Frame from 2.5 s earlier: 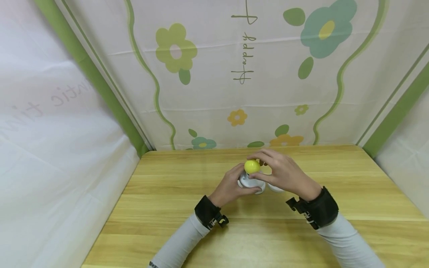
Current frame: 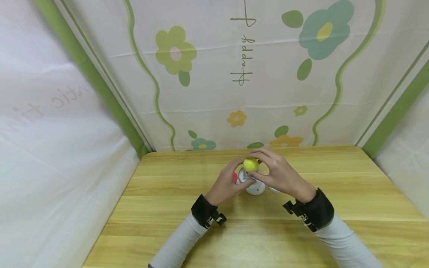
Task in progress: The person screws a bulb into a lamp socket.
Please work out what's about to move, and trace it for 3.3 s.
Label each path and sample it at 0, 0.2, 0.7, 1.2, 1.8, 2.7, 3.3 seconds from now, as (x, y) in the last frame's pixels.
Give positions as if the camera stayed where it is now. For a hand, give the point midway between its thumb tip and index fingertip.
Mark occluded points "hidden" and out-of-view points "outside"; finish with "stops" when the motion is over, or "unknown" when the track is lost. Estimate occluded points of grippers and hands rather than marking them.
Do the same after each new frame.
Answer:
yellow light bulb: (251, 165) (250, 166) (248, 166) (244, 166) (224, 162) (211, 166) (209, 173)
white lamp socket: (247, 177) (246, 177) (244, 177) (240, 178) (225, 173) (215, 176) (213, 182)
left hand: (253, 173) (250, 171) (249, 170) (246, 169) (225, 164) (213, 168) (211, 174)
right hand: (249, 168) (248, 169) (248, 169) (246, 169) (248, 169) (264, 173) (271, 173)

